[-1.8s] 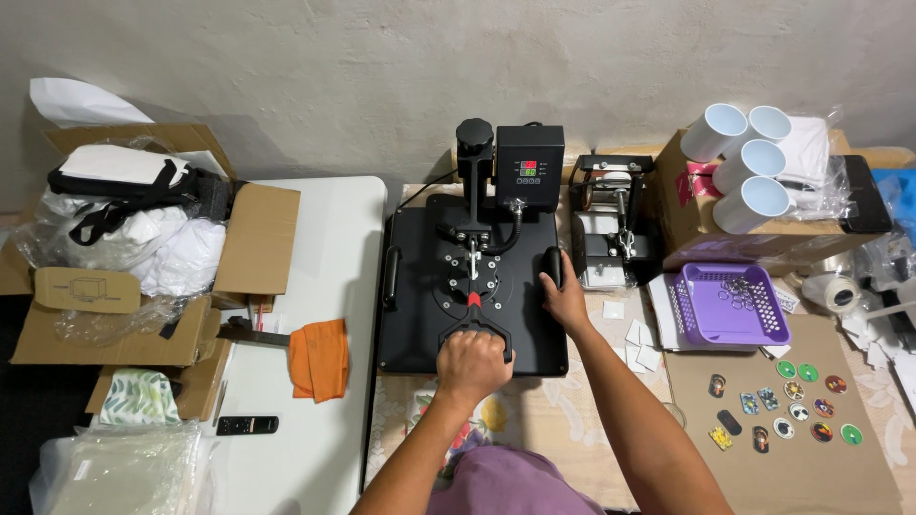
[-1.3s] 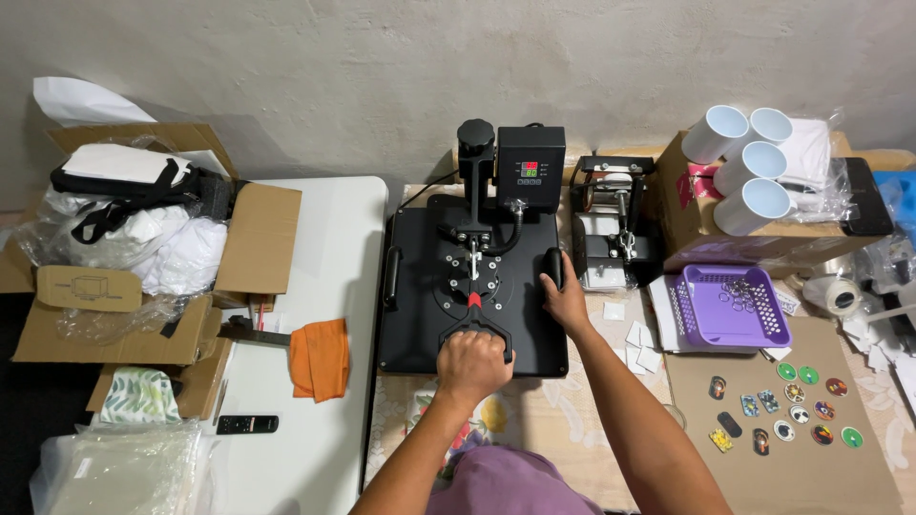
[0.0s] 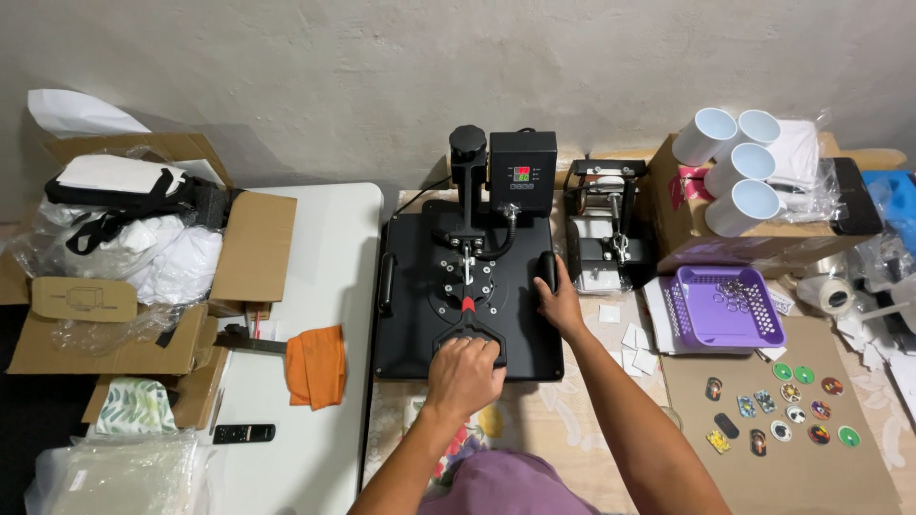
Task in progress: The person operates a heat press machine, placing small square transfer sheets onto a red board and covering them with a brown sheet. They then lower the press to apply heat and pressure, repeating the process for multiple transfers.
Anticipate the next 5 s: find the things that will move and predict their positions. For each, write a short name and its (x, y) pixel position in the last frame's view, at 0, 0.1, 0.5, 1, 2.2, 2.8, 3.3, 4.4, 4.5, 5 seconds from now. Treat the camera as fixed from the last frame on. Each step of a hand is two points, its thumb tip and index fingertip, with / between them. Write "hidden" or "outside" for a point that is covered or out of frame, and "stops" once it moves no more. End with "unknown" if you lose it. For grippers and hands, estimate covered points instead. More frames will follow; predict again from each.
black swing-away heat press: (468, 288) (468, 287) (470, 286) (470, 283) (467, 284) (419, 268) (394, 216) (385, 211) stops
brown protective sheet: hidden hidden hidden hidden hidden (482, 267) (482, 267) (482, 326) (485, 333) outside
left hand: (498, 366)/(489, 362) (490, 365)/(486, 367) (496, 341)/(498, 341) (504, 244)/(494, 224) (507, 220)/(495, 203) (466, 328)/(457, 325) (358, 287)/(360, 271) (376, 369)/(368, 363) (378, 367)/(368, 362) (340, 389)/(326, 388)
right hand: (536, 276)/(556, 253) (537, 277)/(555, 252) (539, 276)/(557, 252) (541, 272)/(559, 250) (540, 275)/(562, 252) (441, 316)/(470, 312) (530, 333)/(533, 324) (559, 370)/(559, 373) (556, 367)/(555, 372) (618, 387)/(613, 396)

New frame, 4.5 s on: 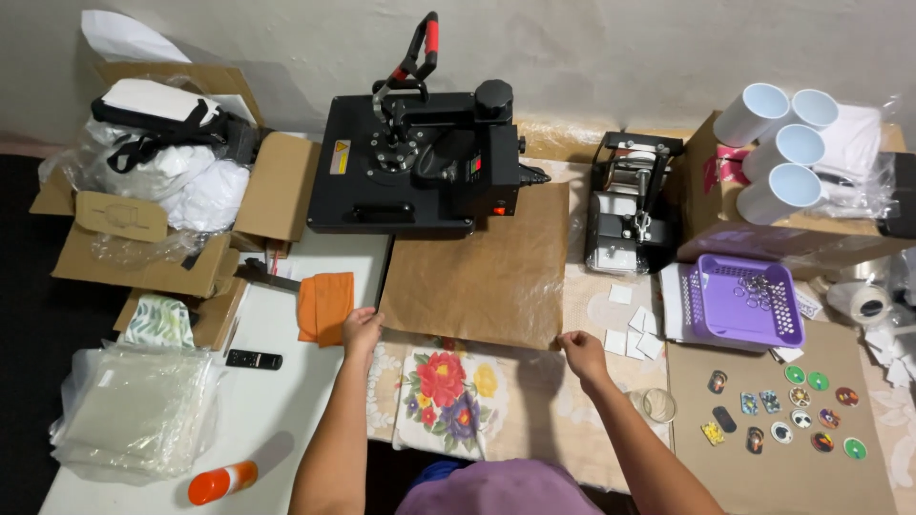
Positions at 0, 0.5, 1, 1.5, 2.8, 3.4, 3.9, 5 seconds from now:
brown protective sheet: (478, 275) (409, 430) (429, 485) (441, 444) (464, 391) stops
small white square transfer sheet: hidden hidden (498, 291) (498, 291) (501, 289) (480, 288) (521, 310) (736, 423)
left hand: (383, 314)/(375, 309) (340, 322)/(327, 319) (367, 487)/(367, 480) (367, 393)/(357, 388) (474, 409)/(460, 397) (476, 340)/(454, 304) (544, 330)/(523, 289) (747, 450)/(717, 384)
right hand: (557, 336)/(555, 341) (611, 355)/(605, 364) (560, 514)/outside (570, 420)/(558, 410) (495, 307)/(506, 279) (487, 290)/(496, 282) (541, 306)/(533, 300) (736, 421)/(725, 387)

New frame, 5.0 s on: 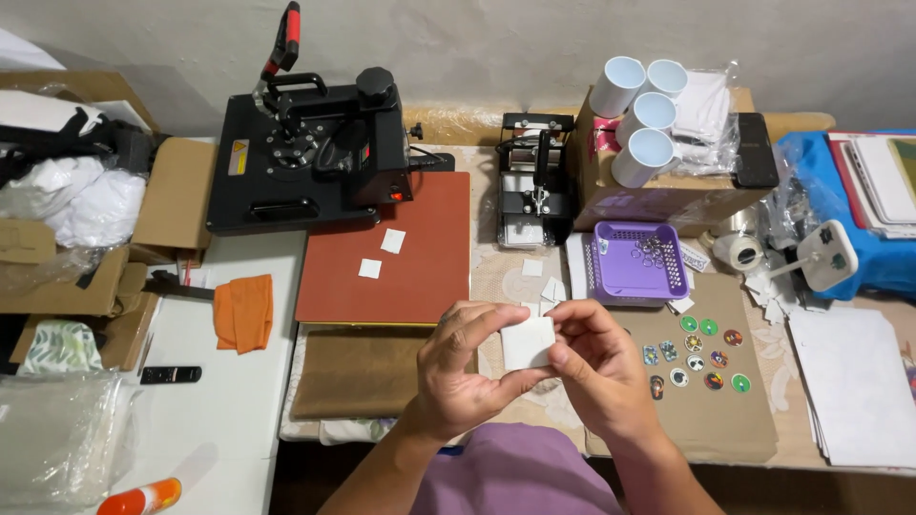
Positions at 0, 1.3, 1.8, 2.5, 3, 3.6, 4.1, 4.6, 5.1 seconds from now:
small white square transfer sheet: (527, 343) (790, 354) (780, 359) (769, 369) (743, 356) (732, 342) (736, 323) (725, 324) (757, 334)
left hand: (551, 370)/(511, 312) (779, 392)/(744, 319) (771, 395)/(741, 324) (753, 412)/(737, 337) (727, 395)/(707, 318) (706, 350)/(690, 304) (758, 345)/(751, 301) (739, 338)/(753, 309) (764, 363)/(766, 318)
right hand: (556, 349)/(552, 321) (762, 356)/(790, 366) (749, 353)/(773, 362) (748, 375)/(756, 364) (746, 348)/(754, 362) (749, 354)/(744, 371) (719, 344)/(717, 307) (702, 359)/(691, 314) (736, 353)/(731, 346)

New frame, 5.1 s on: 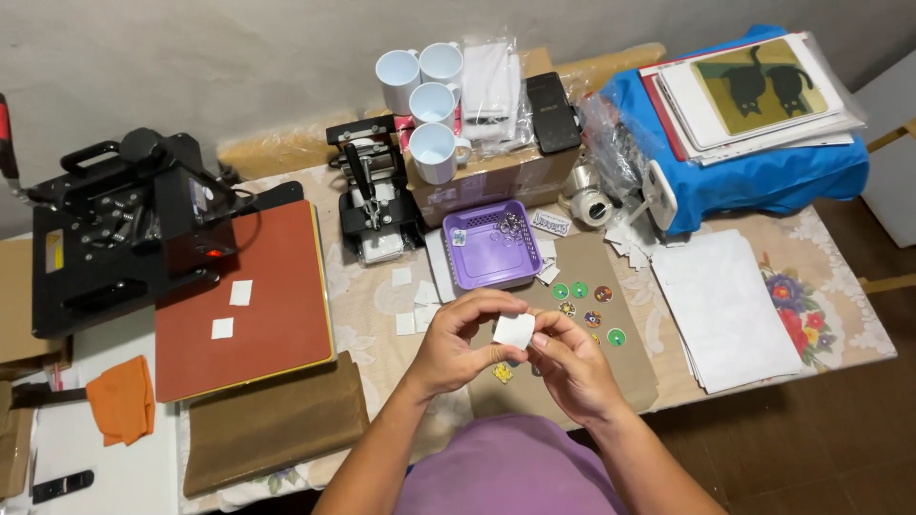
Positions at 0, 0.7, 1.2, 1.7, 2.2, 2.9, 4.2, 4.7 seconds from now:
small white square transfer sheet: (514, 330) (585, 317) (614, 327) (620, 335) (586, 313) (518, 316) (541, 315) (567, 254)
left hand: (526, 358)/(522, 312) (588, 347)/(582, 302) (616, 351)/(614, 311) (623, 354)/(628, 320) (581, 335)/(571, 294) (517, 333)/(496, 305) (534, 329)/(515, 307) (516, 373)/(504, 358)
right hand: (537, 339)/(533, 332) (585, 327)/(584, 322) (600, 330)/(609, 324) (601, 331)/(601, 330) (610, 318)/(605, 325) (614, 323)/(614, 314) (550, 331)/(554, 307) (566, 267)/(580, 257)

